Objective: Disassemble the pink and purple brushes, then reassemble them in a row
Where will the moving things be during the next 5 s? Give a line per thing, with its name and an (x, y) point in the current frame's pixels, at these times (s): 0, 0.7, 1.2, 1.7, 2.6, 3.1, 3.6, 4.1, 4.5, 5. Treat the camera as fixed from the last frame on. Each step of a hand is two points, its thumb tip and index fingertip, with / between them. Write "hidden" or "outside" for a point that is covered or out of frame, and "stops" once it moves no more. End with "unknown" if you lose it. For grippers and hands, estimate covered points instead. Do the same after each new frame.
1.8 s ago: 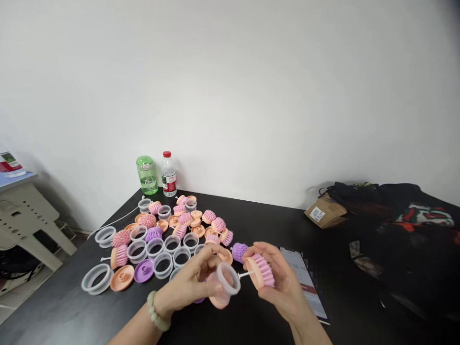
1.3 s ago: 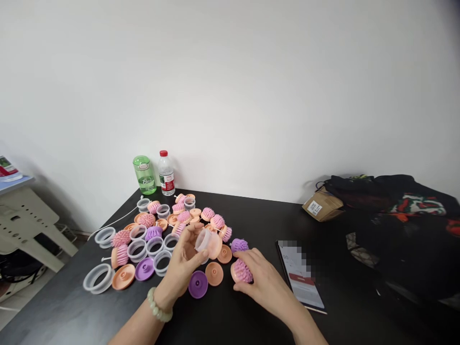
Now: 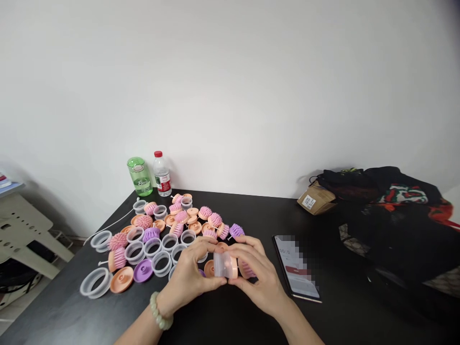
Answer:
pink brush head: (247, 269) (247, 269) (247, 269) (247, 269) (247, 269) (247, 269) (247, 269) (236, 265) (213, 236) (220, 255)
clear plastic ring: (221, 265) (222, 263) (222, 263) (218, 252) (195, 324) (173, 310) (174, 284) (174, 275) (174, 269) (173, 261)
peach round lid: (232, 265) (232, 262) (233, 262) (246, 257) (236, 316) (208, 310) (202, 288) (201, 288) (199, 284) (191, 274)
left hand: (230, 280)/(225, 254) (231, 281)/(226, 251) (231, 283)/(227, 251) (219, 262)/(218, 243) (185, 330)/(204, 309) (156, 327)/(185, 295) (156, 299)/(184, 272) (195, 331)/(213, 288) (190, 291)/(207, 267) (163, 292)/(180, 270)
right hand: (229, 277)/(226, 254) (232, 274)/(231, 246) (229, 277)/(228, 246) (245, 264)/(240, 244) (239, 332)/(238, 323) (203, 336)/(208, 314) (203, 311)/(202, 284) (235, 289)/(232, 250) (211, 269)/(210, 236) (231, 261)/(231, 240)

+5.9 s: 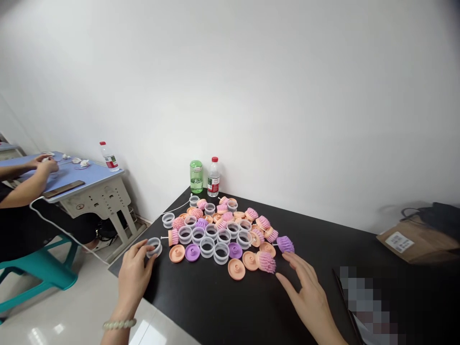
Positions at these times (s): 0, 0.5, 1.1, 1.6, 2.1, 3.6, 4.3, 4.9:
pink brush head: (266, 262) (266, 262) (266, 260) (275, 263) (279, 259) (282, 270) (281, 277) (283, 288)
clear plastic ring: (152, 247) (189, 249) (254, 234) (259, 248) (262, 260) (264, 266) (263, 271) (263, 278)
left hand: (155, 252)/(153, 249) (188, 249)/(180, 235) (257, 234)/(249, 218) (264, 258)/(259, 235) (265, 267)/(269, 251) (275, 278)/(271, 259) (276, 271)/(266, 264) (275, 273)/(270, 272)
right hand: (282, 271)/(282, 256) (234, 271)/(229, 255) (270, 265)/(268, 246) (272, 264)/(270, 248) (276, 267)/(274, 247) (277, 274)/(277, 255) (274, 285)/(276, 267) (284, 290)/(276, 284)

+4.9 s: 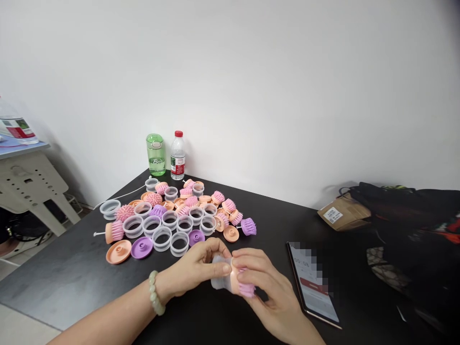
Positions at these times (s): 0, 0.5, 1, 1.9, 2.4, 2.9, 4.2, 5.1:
pink brush head: (243, 281) (248, 264) (248, 261) (234, 261) (204, 227) (210, 239) (219, 254) (216, 250)
peach round lid: (213, 249) (213, 249) (213, 249) (217, 255) (220, 258) hidden (249, 259) (245, 253)
clear plastic ring: (221, 273) (229, 262) (230, 259) (219, 263) (218, 235) (227, 242) (235, 257) (233, 252)
left hand: (235, 267)/(230, 263) (242, 296)/(236, 246) (238, 281)/(234, 244) (227, 267)/(237, 248) (218, 238)/(207, 212) (227, 252)/(218, 230) (238, 276)/(226, 248) (236, 273)/(223, 246)
right hand: (244, 282)/(235, 281) (240, 269)/(241, 252) (241, 264)/(245, 244) (232, 268)/(237, 243) (221, 270)/(211, 251) (249, 274)/(232, 257) (251, 254)/(242, 239) (244, 261)/(243, 236)

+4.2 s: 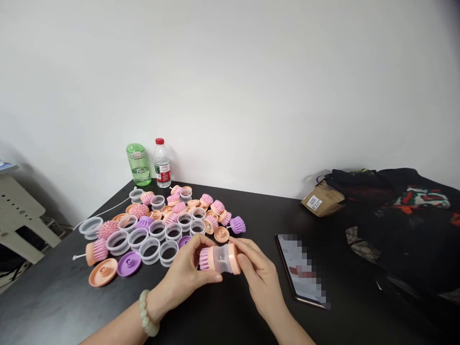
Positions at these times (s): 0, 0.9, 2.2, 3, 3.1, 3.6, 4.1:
peach round lid: (234, 259) (230, 253) (234, 260) (236, 271) (237, 270) (234, 267) (236, 260)
clear plastic ring: (222, 259) (220, 255) (224, 259) (229, 271) (229, 269) (226, 265) (223, 258)
left hand: (226, 278)/(214, 251) (223, 274)/(211, 249) (227, 278)/(218, 250) (217, 273)/(230, 271) (214, 269)/(230, 265) (222, 275)/(216, 251) (225, 270)/(221, 250)
right hand: (237, 253)/(228, 240) (232, 261)/(229, 237) (231, 263)/(228, 246) (234, 250)/(230, 272) (234, 248)/(232, 272) (229, 255)/(228, 260) (233, 249)/(232, 258)

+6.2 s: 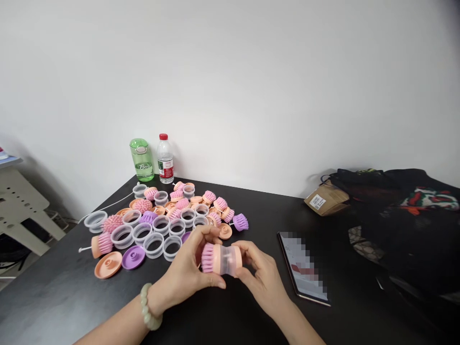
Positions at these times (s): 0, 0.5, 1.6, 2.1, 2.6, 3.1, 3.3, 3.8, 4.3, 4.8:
pink brush head: (211, 259) (214, 250) (226, 246) (277, 195) (279, 187) stops
peach round lid: (237, 262) (240, 255) (238, 253) (272, 204) (276, 194) stops
clear plastic ring: (228, 261) (231, 253) (235, 251) (274, 201) (277, 191) stops
clear plastic ring: (201, 223) (201, 223) (201, 223) (201, 223) (201, 223) (201, 223) (201, 223) (204, 234) (214, 237) (220, 248)
pink brush head: (213, 219) (213, 219) (213, 219) (213, 219) (213, 219) (213, 219) (212, 222) (229, 234) (250, 239) (237, 249)
left hand: (231, 286)/(220, 236) (225, 262)/(223, 246) (221, 265)/(218, 230) (222, 264)/(228, 239) (220, 263)/(226, 237) (191, 223)/(189, 209) (189, 223)/(191, 210) (196, 237)/(203, 238) (214, 240)/(215, 224) (226, 260)/(223, 238)
right hand: (231, 266)/(229, 253) (234, 261)/(236, 244) (230, 259)/(226, 239) (272, 196)/(276, 194) (276, 189)/(280, 187) (223, 229)/(206, 213) (218, 227)/(202, 215) (228, 246)/(228, 231) (243, 248)/(248, 229) (235, 261)/(237, 228)

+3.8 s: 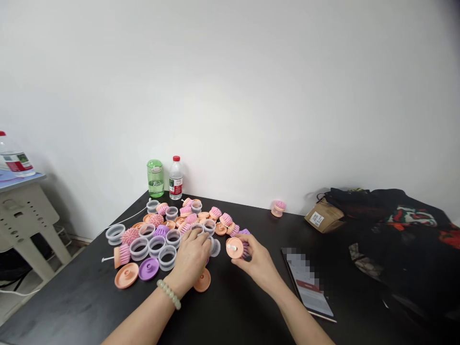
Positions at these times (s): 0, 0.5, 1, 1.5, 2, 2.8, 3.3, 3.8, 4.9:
clear plastic ring: (213, 247) (224, 248) (230, 258) (231, 262) (232, 268) (235, 261) (231, 263) (220, 268) (217, 250)
pink brush head: (236, 248) (256, 251) (245, 260) (247, 263) (248, 269) (251, 261) (246, 262) (227, 261) (208, 239)
peach round lid: (233, 244) (233, 244) (233, 244) (233, 244) (233, 244) (233, 244) (233, 244) (233, 244) (238, 265)
left hand: (206, 250)/(213, 251) (225, 250)/(225, 236) (237, 267)/(233, 249) (237, 272)/(231, 254) (231, 252)/(228, 270) (231, 262)/(231, 246) (236, 273)/(232, 252) (224, 277)/(232, 250) (223, 251)/(210, 228)
right hand: (236, 259)/(236, 244) (251, 258)/(254, 240) (244, 272)/(244, 240) (244, 276)/(243, 249) (243, 280)/(241, 253) (244, 268)/(246, 248) (242, 271)/(245, 246) (245, 259)/(246, 242) (236, 275)/(231, 262)

